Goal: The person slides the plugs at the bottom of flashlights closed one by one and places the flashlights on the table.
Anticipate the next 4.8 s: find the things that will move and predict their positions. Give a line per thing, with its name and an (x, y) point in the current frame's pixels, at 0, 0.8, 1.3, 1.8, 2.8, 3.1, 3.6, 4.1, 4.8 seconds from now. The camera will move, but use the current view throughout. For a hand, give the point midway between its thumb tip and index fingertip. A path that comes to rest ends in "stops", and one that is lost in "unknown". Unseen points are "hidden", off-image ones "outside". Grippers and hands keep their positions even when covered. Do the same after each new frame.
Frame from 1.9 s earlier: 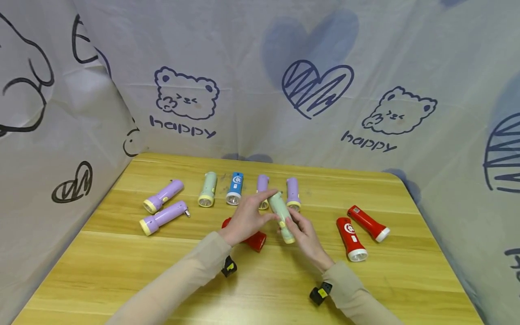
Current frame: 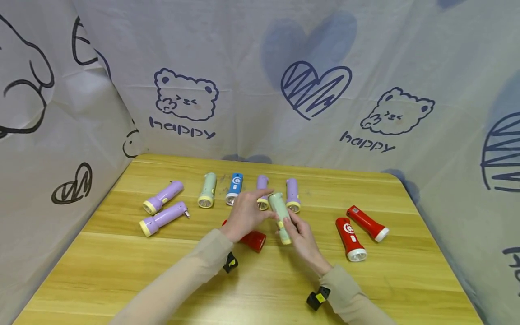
mint green flashlight: (281, 218) (280, 219) (280, 221) (280, 223) (281, 226) (285, 225) (299, 213) (320, 195) (322, 192)
right hand: (280, 210) (279, 211) (279, 213) (280, 218) (279, 229) (283, 229) (296, 215) (315, 196) (318, 191)

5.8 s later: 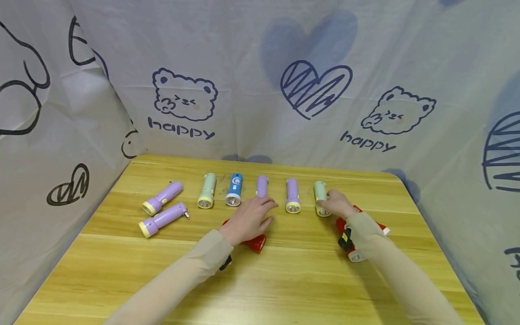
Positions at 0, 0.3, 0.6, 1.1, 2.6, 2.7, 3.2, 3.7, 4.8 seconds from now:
left hand: (274, 209) (274, 209) (274, 209) (272, 211) (279, 211) (282, 212) (296, 218) (300, 223) (295, 223)
right hand: (317, 199) (317, 199) (316, 199) (317, 201) (343, 192) (346, 195) (345, 220) (343, 229) (339, 235)

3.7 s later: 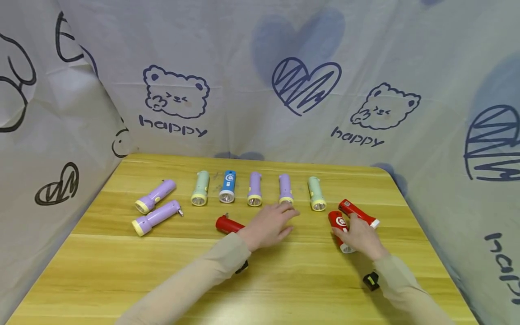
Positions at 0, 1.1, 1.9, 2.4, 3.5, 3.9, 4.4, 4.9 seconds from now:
red flashlight with white logo: (342, 232) (340, 232) (323, 240) (305, 228) (294, 223) (293, 222) (296, 221) (296, 217)
left hand: (293, 218) (288, 218) (280, 212) (272, 200) (281, 203) stops
right hand: (335, 223) (331, 229) (311, 232) (296, 221) (284, 216) (283, 214) (285, 214) (287, 212)

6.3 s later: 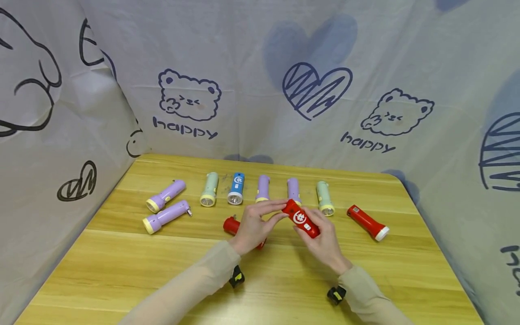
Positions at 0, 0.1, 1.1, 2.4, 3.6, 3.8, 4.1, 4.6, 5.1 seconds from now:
red flashlight with white logo: (304, 221) (304, 221) (305, 225) (310, 236) (331, 239) stops
left hand: (285, 208) (285, 208) (287, 209) (283, 231) (276, 239) (275, 239) (275, 238) (275, 238) (275, 232)
right hand: (293, 215) (293, 215) (294, 218) (301, 232) (326, 238) (326, 238) (326, 237) (327, 236) (345, 214)

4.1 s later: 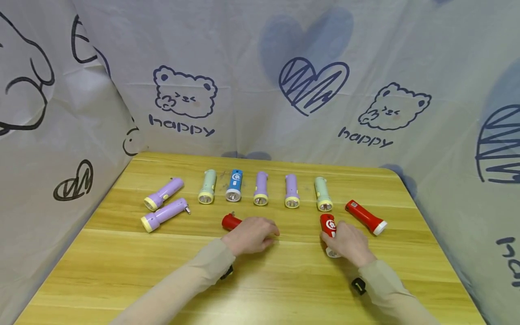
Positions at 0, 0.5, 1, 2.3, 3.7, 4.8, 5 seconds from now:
red flashlight with gray sticker: (366, 218) (366, 218) (366, 218) (363, 222) (340, 209) (304, 223) (301, 227)
left hand: (273, 235) (273, 234) (274, 229) (270, 225) (267, 221) (272, 209) (271, 210)
right hand: (324, 233) (325, 231) (343, 210) (357, 220) (333, 205) (298, 221) (295, 225)

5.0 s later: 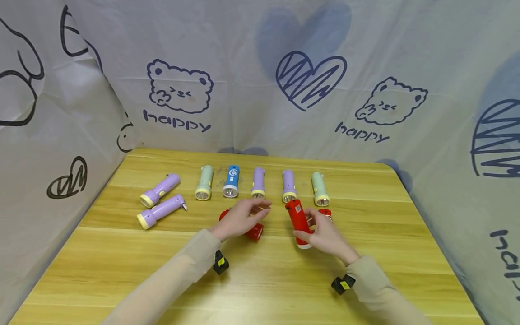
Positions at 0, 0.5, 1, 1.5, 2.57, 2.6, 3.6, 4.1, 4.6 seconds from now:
red flashlight with gray sticker: (299, 223) (290, 227) (290, 226) (288, 226) (289, 229) (289, 229) (293, 229) stops
left hand: (269, 206) (277, 206) (281, 207) (279, 208) (259, 197) (258, 197) (244, 198) (230, 197) (215, 202)
right hand: (292, 221) (283, 226) (280, 222) (281, 223) (285, 229) (285, 229) (291, 226) (272, 209) (238, 222)

